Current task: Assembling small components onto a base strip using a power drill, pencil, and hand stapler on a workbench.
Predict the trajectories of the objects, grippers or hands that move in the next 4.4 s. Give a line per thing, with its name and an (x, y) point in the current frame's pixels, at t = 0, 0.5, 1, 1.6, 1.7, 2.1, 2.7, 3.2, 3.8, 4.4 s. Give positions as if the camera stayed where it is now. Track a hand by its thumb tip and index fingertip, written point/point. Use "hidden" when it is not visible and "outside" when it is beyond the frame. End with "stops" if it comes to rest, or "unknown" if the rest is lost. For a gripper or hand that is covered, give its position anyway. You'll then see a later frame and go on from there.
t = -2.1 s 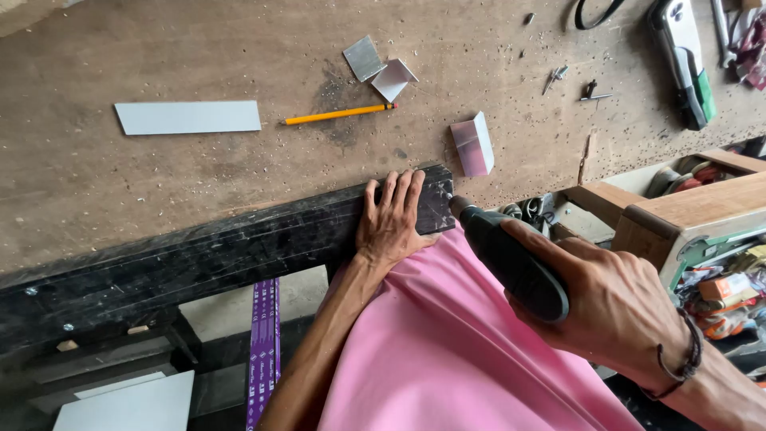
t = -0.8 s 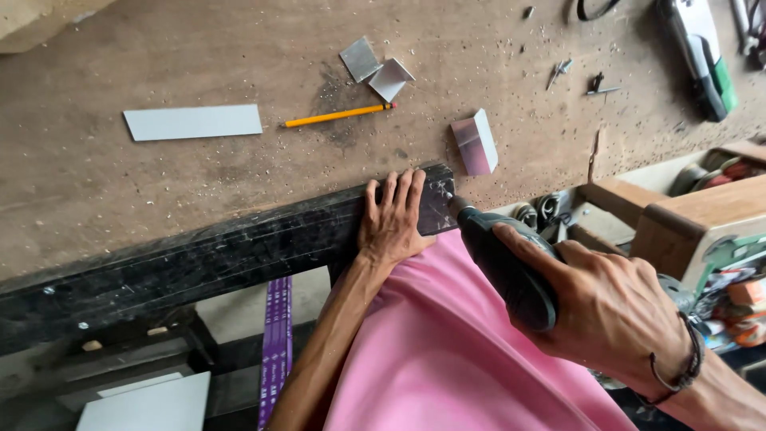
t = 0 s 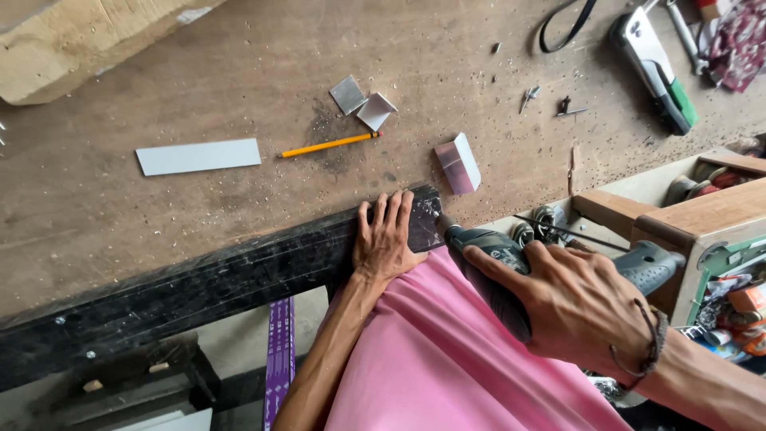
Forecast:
dark teal power drill: (503, 266) (503, 265) (499, 268) (500, 266) (498, 266) (498, 261) (497, 263) (536, 306) (552, 331) (512, 326)
long black metal base strip: (191, 290) (189, 290) (186, 292) (188, 296) (191, 296) (192, 295) (191, 295) (191, 302) (213, 301) (215, 299)
left hand: (428, 250)/(409, 192) (428, 250)/(410, 191) (429, 250)/(409, 191) (426, 252)/(409, 190) (427, 248)/(408, 191) (428, 250)/(408, 191) (399, 216)/(407, 189) (436, 257)/(411, 194) (450, 249)/(414, 185) (450, 250)/(413, 190)
right hand: (513, 303)/(468, 250) (505, 294)/(467, 251) (513, 293)/(459, 254) (515, 283)/(454, 258) (512, 283)/(451, 261) (501, 281)/(455, 265) (503, 285)/(453, 265) (559, 336)/(515, 272) (554, 370)/(557, 303) (517, 370)/(515, 299)

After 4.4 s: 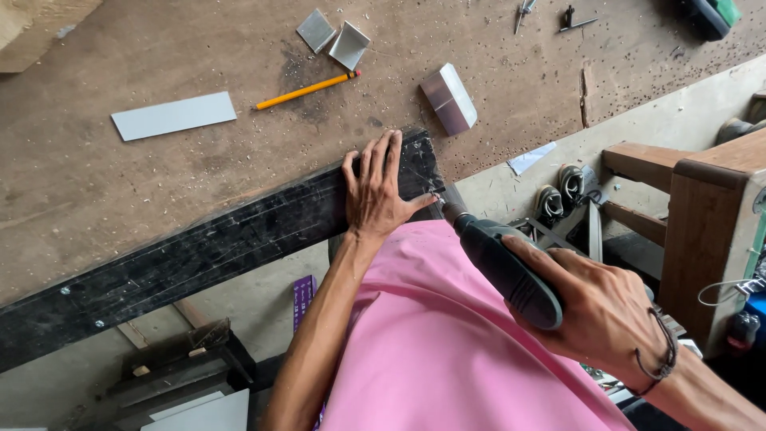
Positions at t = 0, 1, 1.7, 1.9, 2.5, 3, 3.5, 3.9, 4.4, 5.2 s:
dark teal power drill: (509, 266) (501, 266) (483, 254) (485, 256) (488, 246) (480, 238) (473, 227) (540, 245) (509, 231) (491, 223)
left hand: (442, 197)/(396, 133) (428, 204)/(383, 136) (423, 203)/(385, 141) (422, 204)/(386, 141) (420, 203)/(386, 140) (422, 203)/(384, 140) (416, 202)/(386, 141) (438, 188)/(389, 136) (433, 192)/(396, 135) (427, 205)/(395, 133)
right hand: (517, 314)/(510, 236) (505, 311)/(493, 233) (513, 297)/(468, 221) (518, 304)/(474, 225) (503, 289)/(459, 231) (499, 265)/(445, 234) (487, 251)/(438, 220) (560, 290)/(539, 208) (521, 269)/(505, 194) (509, 262)/(486, 189)

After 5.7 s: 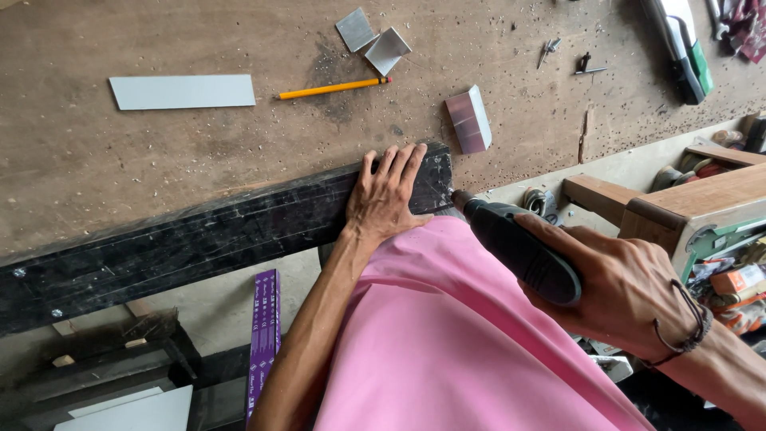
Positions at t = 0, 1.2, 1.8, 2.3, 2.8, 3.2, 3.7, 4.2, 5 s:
dark teal power drill: (523, 248) (498, 246) (510, 233) (516, 232) (518, 235) (517, 234) (546, 237) (642, 168) (640, 114)
long black metal base strip: (180, 247) (176, 245) (176, 242) (180, 247) (180, 247) (176, 251) (173, 252) (183, 253) (200, 250)
left hand: (440, 218)/(421, 144) (433, 223)/(421, 144) (435, 221)/(422, 143) (433, 222)/(421, 144) (435, 222)/(423, 144) (436, 221)/(423, 143) (447, 217)/(426, 142) (500, 231)/(540, 199) (446, 212)/(438, 124)
right hand: (533, 288)/(522, 213) (518, 289)/(488, 217) (522, 266)/(482, 218) (527, 260)/(478, 223) (533, 260)/(479, 225) (542, 257)/(476, 227) (560, 274)/(517, 219) (600, 224)/(644, 159) (540, 170)/(572, 101)

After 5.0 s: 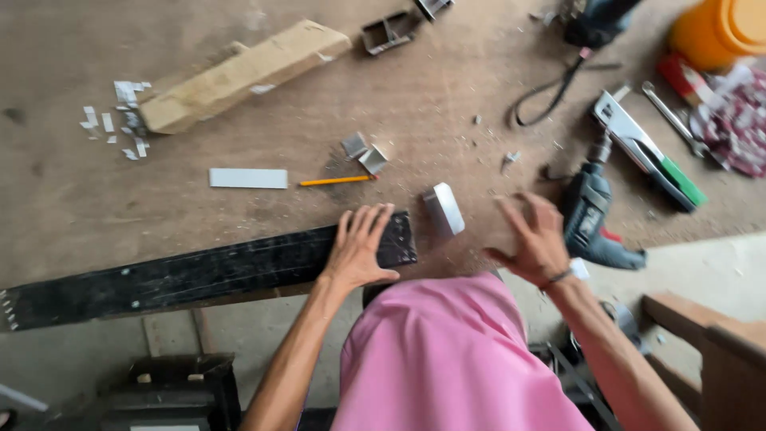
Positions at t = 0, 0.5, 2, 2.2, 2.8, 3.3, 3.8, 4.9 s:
long black metal base strip: (209, 273) (211, 281) (230, 272) (227, 276) (232, 274) (256, 275) (274, 275) (268, 281)
long aluminium angle bracket: (443, 211) (451, 231) (415, 239) (419, 238) (459, 238) (442, 229) (421, 241) (411, 260)
yellow pencil: (336, 181) (336, 181) (353, 173) (359, 171) (440, 222) (449, 222) (450, 247) (435, 269)
left hand: (397, 277)/(389, 205) (390, 285)/(401, 226) (345, 182)/(344, 171) (349, 178)/(349, 175) (413, 227)/(419, 228) (393, 260)/(410, 230) (392, 261)/(416, 222) (381, 268)/(403, 245)
right hand: (489, 253)/(498, 195) (454, 266)/(453, 200) (399, 249)/(411, 222) (410, 240)/(421, 225) (412, 232)/(421, 213) (440, 250)/(457, 236) (422, 260)/(432, 239) (413, 289)/(404, 280)

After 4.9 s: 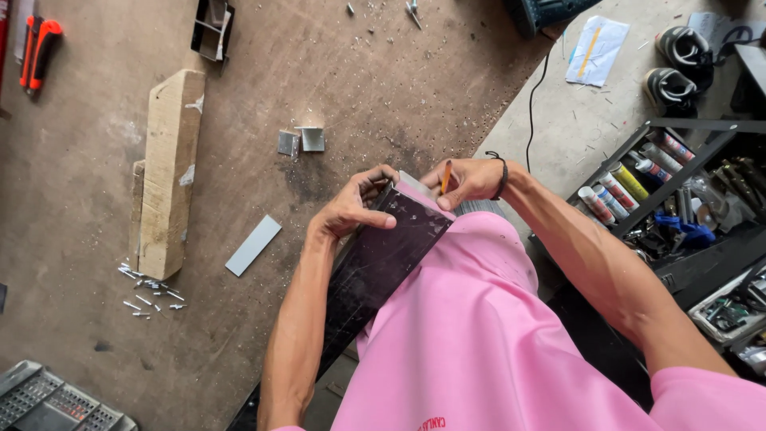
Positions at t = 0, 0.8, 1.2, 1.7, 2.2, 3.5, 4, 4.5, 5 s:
yellow pencil: (446, 178) (440, 174) (437, 169) (433, 165) (432, 163) (432, 162) (431, 163) (424, 165) (512, 233)
left hand: (397, 225)/(399, 187) (397, 219)/(398, 170) (400, 218)/(401, 174) (399, 216)/(401, 176) (399, 216)/(400, 176) (397, 217)/(398, 176) (397, 218)/(398, 176) (397, 220)/(397, 173) (396, 220)/(400, 170)
right hand: (436, 216)/(424, 215) (428, 215)/(412, 213) (428, 213)/(414, 211) (427, 211)/(413, 212) (426, 211)/(411, 211) (424, 209)/(410, 210) (419, 208)/(409, 210) (401, 191)/(418, 201) (431, 216)/(421, 196)

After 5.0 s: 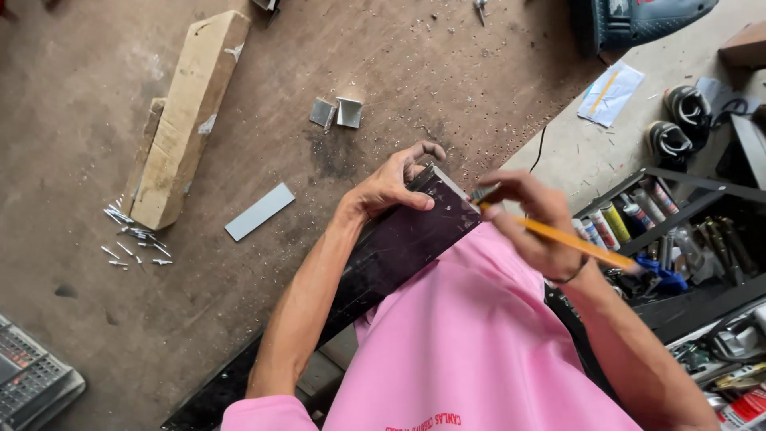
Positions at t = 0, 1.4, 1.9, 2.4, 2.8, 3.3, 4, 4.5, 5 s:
long black metal base strip: (345, 299) (329, 308) stops
yellow pencil: (565, 238) (473, 247) (465, 244) (466, 243) (492, 262) (481, 261) (482, 255) (511, 279) (500, 279)
right hand: (482, 208)/(474, 186) (443, 224)/(439, 217) (441, 222)/(436, 217) (436, 223)/(431, 216) (462, 240)/(455, 232) (456, 238)/(449, 234) (453, 237)/(448, 233) (481, 255)/(474, 249) (474, 255)/(468, 251)

